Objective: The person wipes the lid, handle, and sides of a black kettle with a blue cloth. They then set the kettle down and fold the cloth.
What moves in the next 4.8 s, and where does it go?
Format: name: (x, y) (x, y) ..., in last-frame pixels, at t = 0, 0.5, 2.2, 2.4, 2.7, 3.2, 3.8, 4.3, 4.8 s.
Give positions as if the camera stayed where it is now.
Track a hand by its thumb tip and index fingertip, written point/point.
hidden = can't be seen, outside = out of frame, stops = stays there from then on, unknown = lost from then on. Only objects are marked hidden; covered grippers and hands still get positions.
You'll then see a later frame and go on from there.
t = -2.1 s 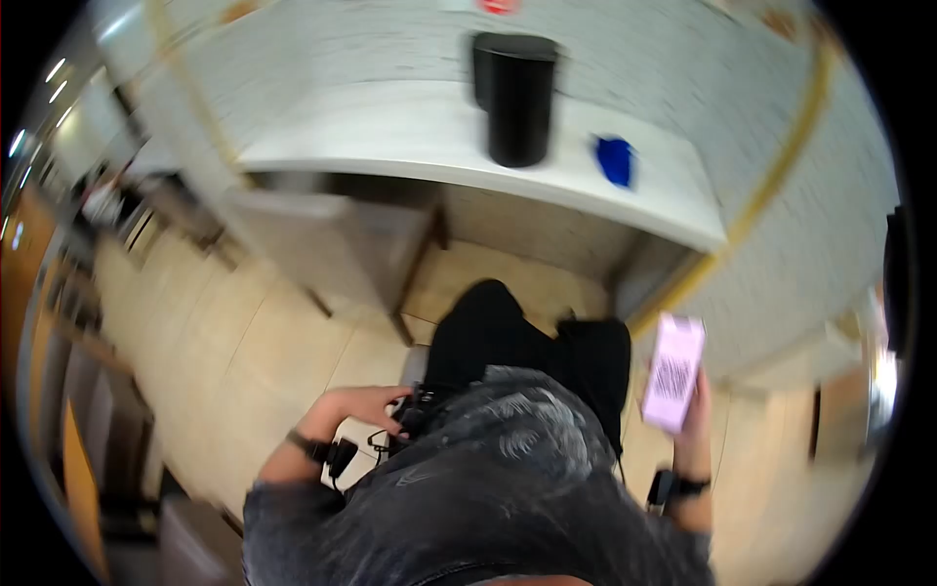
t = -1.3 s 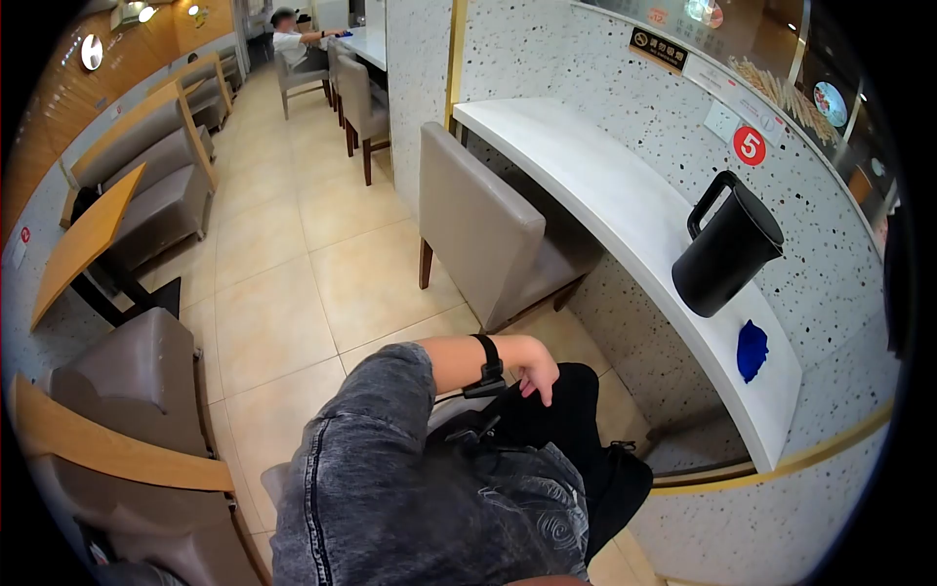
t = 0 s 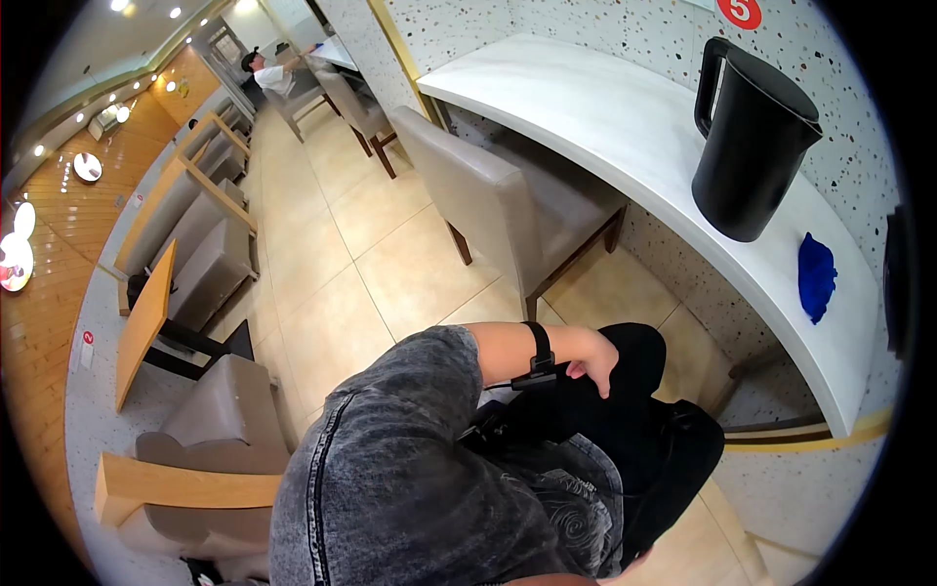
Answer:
black kettle: (751, 146) (751, 146) (751, 146) (751, 146) (751, 146) (751, 146) (747, 142) (769, 159) (765, 152)
blue cloth: (815, 277) (815, 277) (815, 277) (815, 277) (815, 277) (812, 276) hidden hidden (780, 70)

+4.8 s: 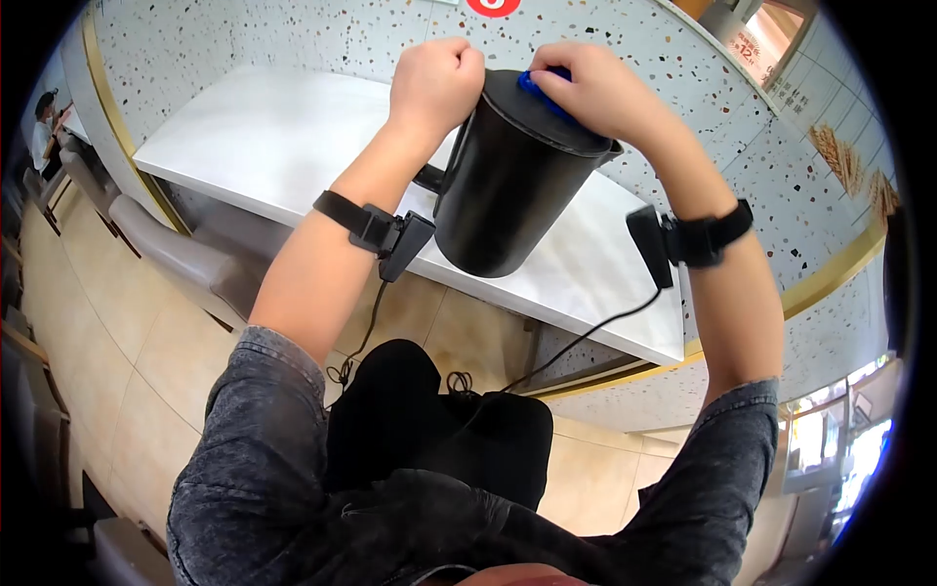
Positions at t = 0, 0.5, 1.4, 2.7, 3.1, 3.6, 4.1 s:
black kettle: (517, 176) (520, 175) (511, 180) (518, 174) (526, 176) (537, 181) (528, 180)
blue cloth: (545, 85) (520, 76) (533, 75) (752, 283) (764, 312) (705, 235) (671, 201)
left hand: (468, 48)/(462, 63) (473, 52)/(466, 69) (471, 52)/(462, 70) (479, 57)/(470, 73) (492, 63)/(481, 80) (559, 182)/(579, 106) (556, 177)/(584, 111)
right hand: (543, 76)/(543, 76) (528, 70)/(524, 69) (518, 80)/(515, 72) (652, 221)/(649, 204) (656, 214)/(656, 198) (632, 175)/(641, 162) (604, 171)/(625, 157)

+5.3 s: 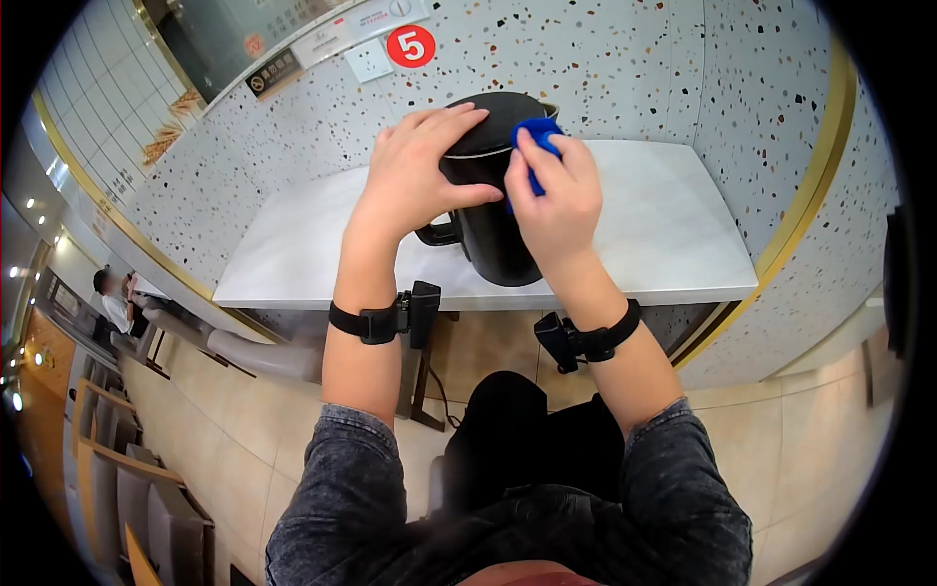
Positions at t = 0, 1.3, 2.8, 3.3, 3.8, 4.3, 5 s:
black kettle: (495, 190) (494, 186) (493, 191) (504, 188) (511, 181) (510, 192) (513, 189)
blue cloth: (537, 146) (521, 172) (508, 123) (496, 155) (571, 138) (496, 153) (507, 148)
left hand: (485, 185)/(481, 111) (434, 92)/(468, 88) (432, 93)/(452, 75) (437, 89)/(465, 80) (438, 86)/(469, 82) (439, 89)/(472, 85) (440, 99)/(479, 99)
right hand: (519, 148)/(523, 130) (482, 125)/(481, 117) (495, 101)/(491, 95) (485, 125)/(480, 101) (571, 125)/(576, 97) (488, 130)/(502, 108) (497, 126)/(511, 113)

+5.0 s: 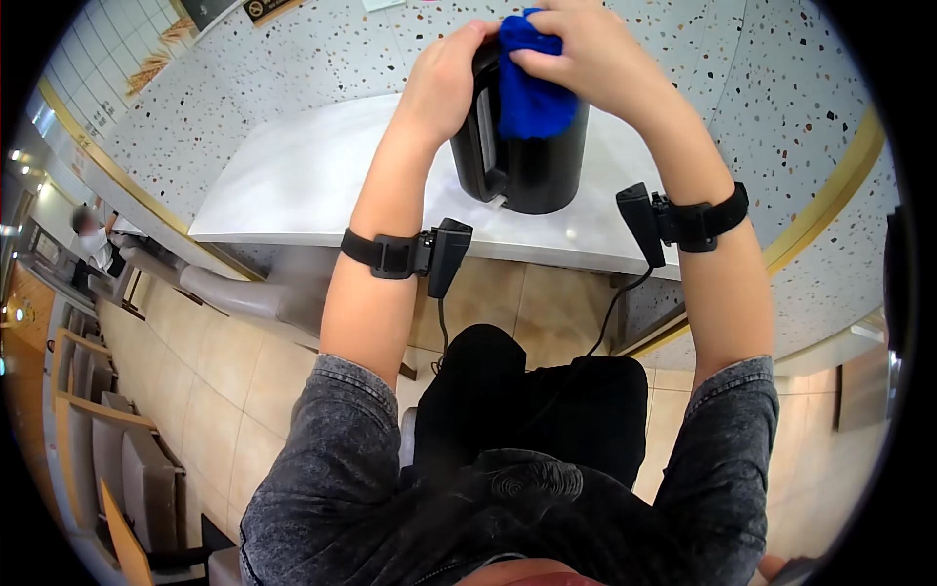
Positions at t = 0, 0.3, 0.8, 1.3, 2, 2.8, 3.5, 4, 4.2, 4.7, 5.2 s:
blue cloth: (534, 82) (535, 85) (630, 79) (580, 107) (594, 198) (619, 216) (525, 209) (577, 91) (561, 142) (557, 96) (559, 199)
left hand: (468, 20)/(508, 29) (476, 23)/(509, 28) (482, 41)/(509, 33) (486, 42)/(513, 34) (490, 44)/(513, 36) (492, 91)/(490, 131) (446, 76)/(501, 135) (432, 71)/(482, 137) stops
right hand: (528, 56)/(543, 47) (538, 61)/(553, 51) (643, 64)/(643, 48) (594, 64)/(589, 63) (597, 165)/(594, 139) (631, 224)/(637, 221) (540, 186)/(541, 185) (572, 102)/(590, 98) (542, 164)/(556, 162) (554, 109)/(575, 113) (563, 210)/(573, 203)

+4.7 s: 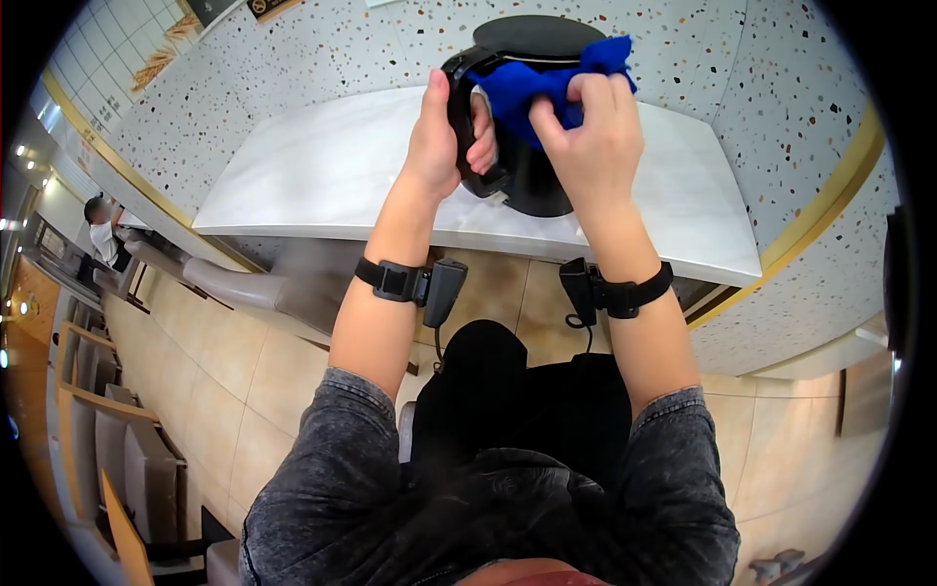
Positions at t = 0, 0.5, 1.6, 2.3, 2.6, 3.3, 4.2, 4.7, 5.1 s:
black kettle: (536, 117) (545, 112) (539, 139) (544, 111) (534, 137) (538, 117) (537, 110) (538, 115) (534, 120)
blue cloth: (549, 85) (555, 191) (530, 122) (707, 37) (504, 109) (576, 95) (788, 181) (662, 161) (594, 112)
left hand: (424, 62)/(472, 128) (422, 60)/(470, 127) (421, 63)/(466, 126) (420, 66)/(463, 126) (420, 69)/(464, 123) (428, 66)/(464, 126) (412, 27)/(418, 25) (471, 24)/(471, 28) (519, 106)/(507, 24)
right hand: (547, 99)/(567, 102) (559, 202)/(569, 195) (494, 59)/(495, 36) outside (467, 52)/(478, 30) (602, 58)/(589, 33) (823, 149)/(808, 119) (691, 120)/(691, 87) (598, 97)/(611, 63)

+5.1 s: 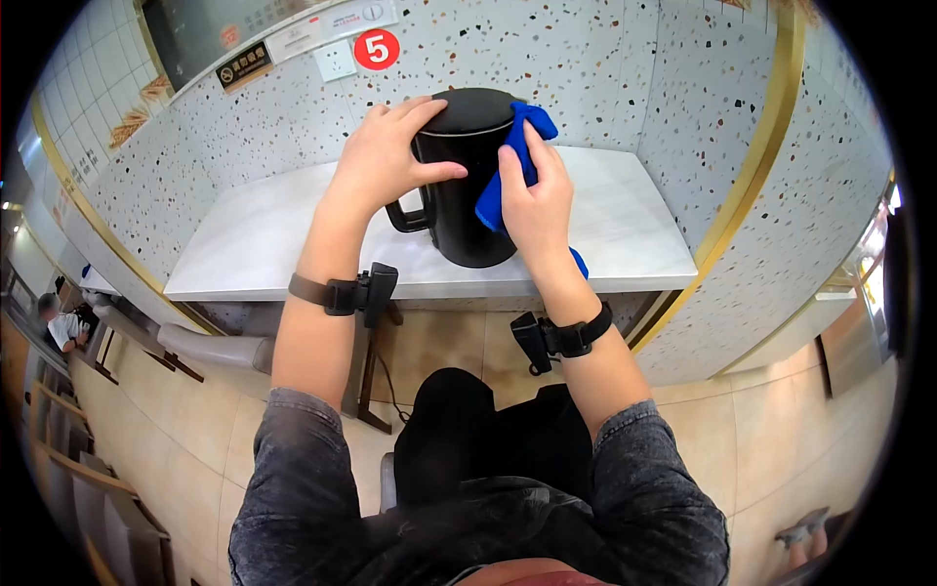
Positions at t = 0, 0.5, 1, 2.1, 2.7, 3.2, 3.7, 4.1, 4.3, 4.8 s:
blue cloth: (512, 164) (498, 147) (536, 173) (490, 169) (474, 178) (493, 163) (514, 163) (497, 153) (479, 144) (513, 163)
left hand: (454, 167)/(441, 100) (450, 164)/(438, 100) (454, 162)/(435, 101) (462, 164)/(434, 104) (461, 161)/(435, 103) (446, 167)/(430, 100) (435, 156)/(430, 105) (435, 154)/(444, 104) (423, 152)/(442, 105) (424, 153)/(445, 107)
right hand: (514, 152)/(523, 121) (481, 159)/(480, 130) (555, 158)/(555, 128) (509, 145)/(508, 118) (488, 155)/(483, 127) (507, 141)/(507, 109) (520, 141)/(523, 110) (488, 147)/(490, 115) (469, 158)/(457, 123) (525, 144)/(522, 110)

